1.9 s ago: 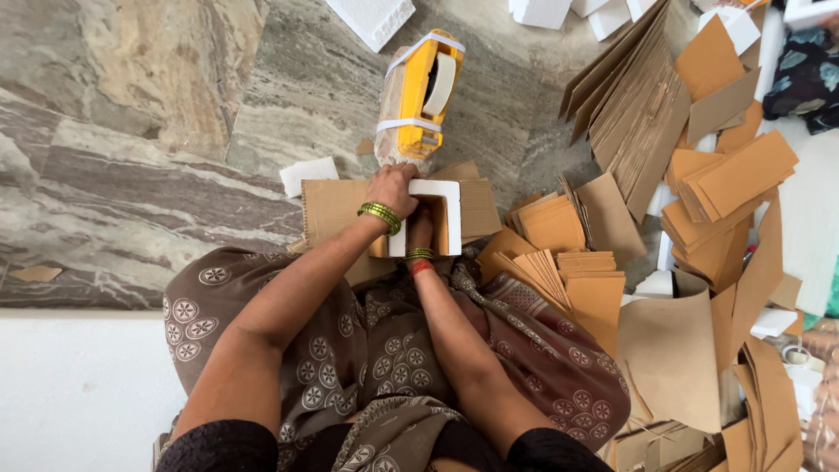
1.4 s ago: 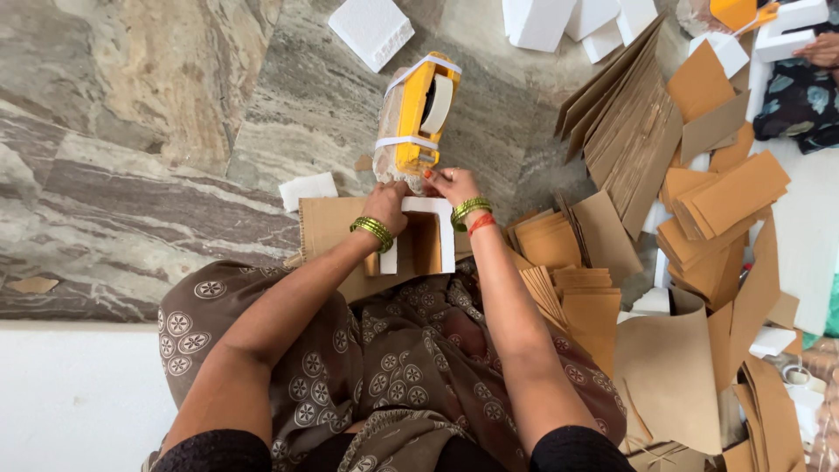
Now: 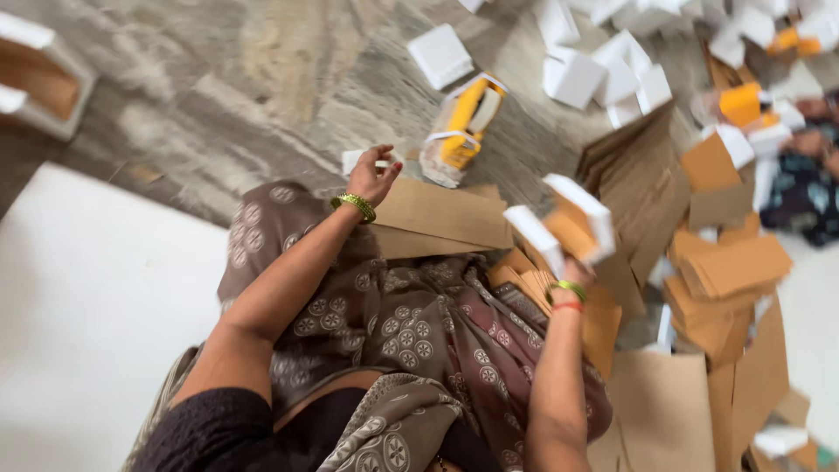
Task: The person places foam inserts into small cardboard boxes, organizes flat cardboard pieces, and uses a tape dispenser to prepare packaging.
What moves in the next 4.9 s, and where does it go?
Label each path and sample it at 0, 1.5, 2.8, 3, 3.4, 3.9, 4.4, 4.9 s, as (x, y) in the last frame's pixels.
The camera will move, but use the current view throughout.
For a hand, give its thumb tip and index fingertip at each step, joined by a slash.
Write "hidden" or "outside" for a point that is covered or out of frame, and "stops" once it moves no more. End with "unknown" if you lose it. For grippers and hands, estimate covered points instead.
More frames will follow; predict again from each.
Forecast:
cardboard-lined white foam insert: (561, 228) (81, 128) hidden hidden hidden hidden hidden hidden
white U-shaped foam insert: hidden hidden outside outside outside (594, 82) (555, 51) (555, 51)
left hand: (398, 166)/(388, 148) (316, 251)/(305, 246) (339, 59)/(316, 30) (324, 16)/outside (321, 19)/outside outside (314, 11)/outside (315, 15)/outside
right hand: (534, 249)/(542, 244) (575, 210)/(557, 192) (537, 63)/(556, 5) (509, 13)/outside outside (559, 141)/(591, 107) outside outside

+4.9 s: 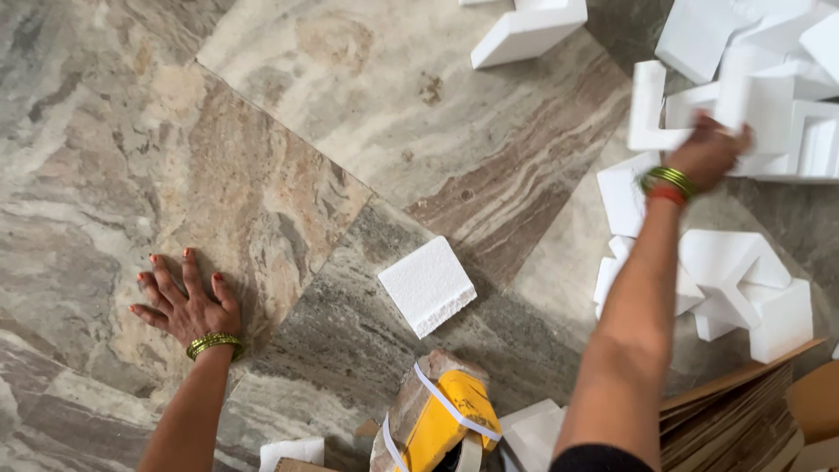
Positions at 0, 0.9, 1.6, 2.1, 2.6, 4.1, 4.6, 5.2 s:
white U-shaped foam insert: (690, 105) (549, 147) (550, 414) (593, 360) stops
white U-shaped foam insert: (528, 29) (535, 42) (606, 379) (578, 269) stops
white U-shaped foam insert: (729, 273) (729, 273) (729, 273) (688, 286) (657, 348) (507, 429) stops
white U-shaped foam insert: hidden hidden hidden hidden hidden (664, 146) (577, 434) (577, 434)
white U-shaped foam insert: hidden hidden hidden hidden hidden (770, 142) (770, 142) (750, 176)
left hand: (218, 274)/(188, 250) (221, 284)/(194, 257) (236, 253)/(208, 229) (353, 212)/(331, 186) (357, 199)/(336, 174) (358, 196)/(342, 170) (357, 196)/(340, 169) (363, 201)/(349, 172)
right hand: (706, 113)/(721, 118) (541, 81)/(547, 43) (610, 431)/(589, 430) (650, 291)/(695, 306) (698, 426)/(685, 409) (685, 157)/(684, 163) (718, 215)/(717, 211) (669, 216)/(687, 216)

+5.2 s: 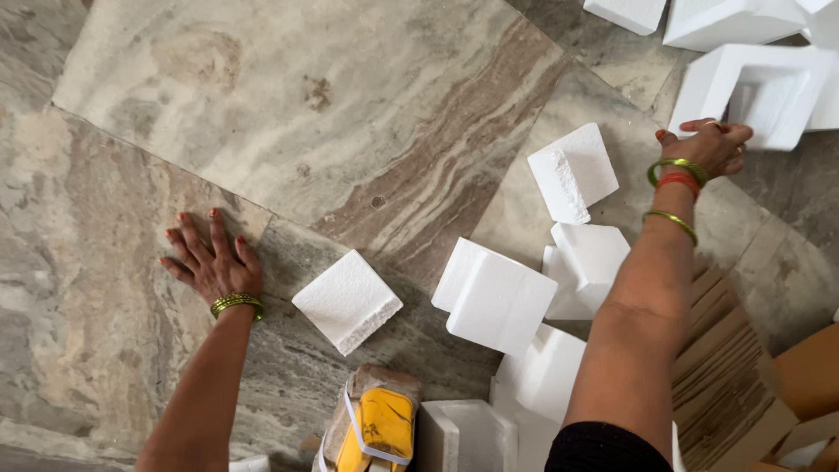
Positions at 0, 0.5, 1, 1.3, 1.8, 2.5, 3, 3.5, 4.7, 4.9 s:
white U-shaped foam insert: (750, 94) (683, 159) (698, 187) (642, 272) outside outside outside outside outside outside
left hand: (242, 241)/(216, 211) (237, 239)/(213, 208) (241, 234)/(216, 202) (247, 229)/(219, 198) (238, 331)/(231, 299) outside outside outside outside outside
right hand: (660, 142)/(685, 137) (694, 144)/(779, 135) (706, 224)/(724, 190) (710, 296)/(723, 255) outside outside outside outside outside outside

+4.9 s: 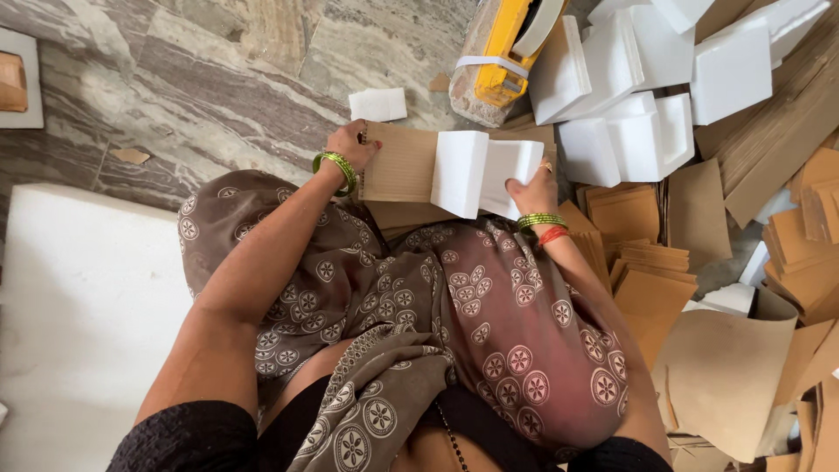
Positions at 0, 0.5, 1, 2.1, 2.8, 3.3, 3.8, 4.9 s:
white U-shaped foam insert: (486, 174) (476, 175) (466, 177) (465, 175) (471, 178) (483, 176) (469, 169) (470, 171)
brown corrugated cardboard strip: (426, 164) (426, 169) hidden hidden hidden hidden hidden (481, 223)
left hand: (379, 144)/(367, 134) (425, 148)/(415, 132) (465, 172)/(443, 118) (447, 183)/(425, 130) (443, 222)/(482, 142) (436, 221)/(486, 144) stops
right hand: (512, 180)/(542, 158) (492, 180)/(525, 157) (501, 174)/(516, 166) (492, 192)/(516, 157) (487, 155)/(475, 130) (602, 279)/(606, 274) (574, 308)/(578, 296) (574, 296)/(580, 281)

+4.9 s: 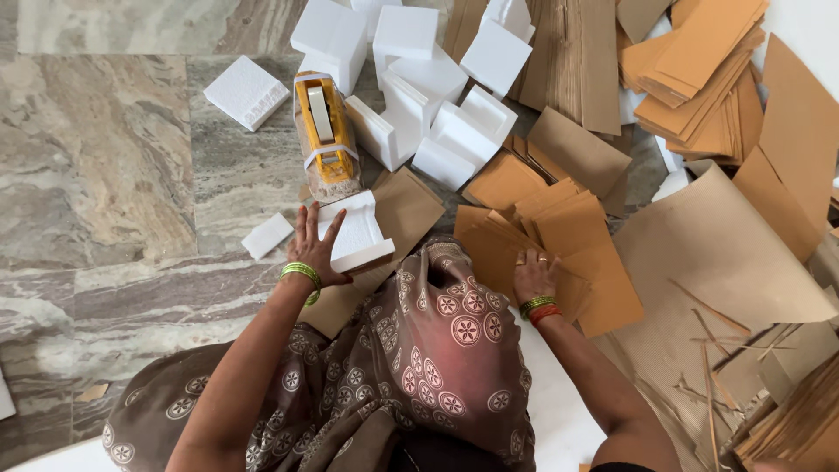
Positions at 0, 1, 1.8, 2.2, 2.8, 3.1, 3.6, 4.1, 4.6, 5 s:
white U-shaped foam insert: (351, 232) (347, 230) (348, 228) (349, 229) (352, 229) (352, 229) (354, 230) (353, 229) (349, 235) (334, 261)
orange creased cardboard sheet: (518, 260) (518, 260) (518, 260) (518, 260) (518, 260) (518, 260) (515, 256) (518, 252) (425, 173) (338, 214)
left hand: (350, 285)/(342, 209) (343, 286)/(334, 208) (343, 283)/(337, 206) (344, 285)/(338, 207) (346, 284)/(340, 206) (346, 284)/(340, 207) (346, 285)/(342, 209) (348, 285)/(342, 208) (350, 292)/(337, 212) (350, 298)/(334, 226)
right hand: (526, 268)/(523, 253) (506, 275)/(504, 266) (510, 301)/(505, 290) (514, 258)/(515, 256) (519, 262)/(521, 253) (518, 259)/(521, 262) (521, 263)/(519, 264) (511, 275)/(515, 269) (466, 181)/(472, 177) (375, 211)/(378, 196)

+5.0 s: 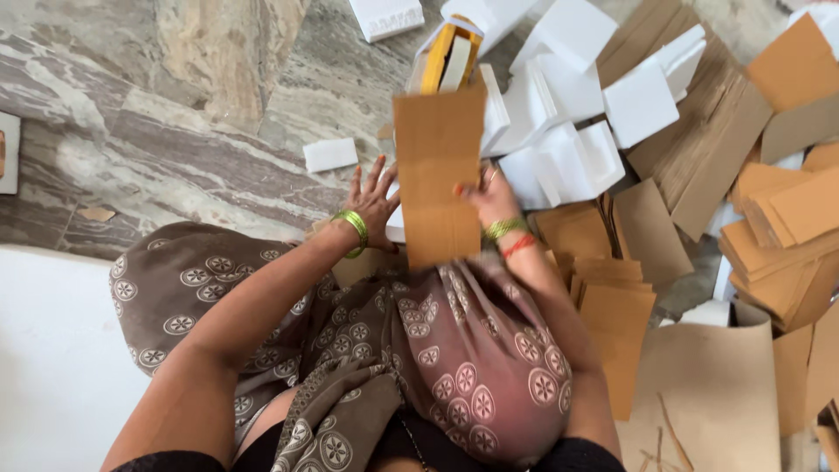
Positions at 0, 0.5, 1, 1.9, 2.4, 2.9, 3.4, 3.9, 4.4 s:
white U-shaped foam insert: (395, 214) (391, 214) (421, 218) (419, 213) (412, 207) (412, 210) (413, 212) stops
orange creased cardboard sheet: (439, 177) (433, 195) (421, 219) (417, 213) (406, 207) (408, 208) (411, 210) stops
left hand: (393, 255)/(410, 181) (398, 250)/(406, 164) (414, 190)/(420, 168) (411, 197)/(417, 170) (405, 190)/(416, 167) (411, 189)/(427, 169) (406, 185)/(427, 171) (403, 188)/(425, 174) (405, 191)/(427, 179)
right hand: (458, 187)/(465, 174) (442, 207)/(449, 205) (433, 209)/(436, 209) (443, 173)/(441, 160) (465, 133)/(463, 128) (456, 183)/(453, 180) (434, 208)/(433, 208) (450, 176)/(442, 168) (443, 144)/(436, 147)

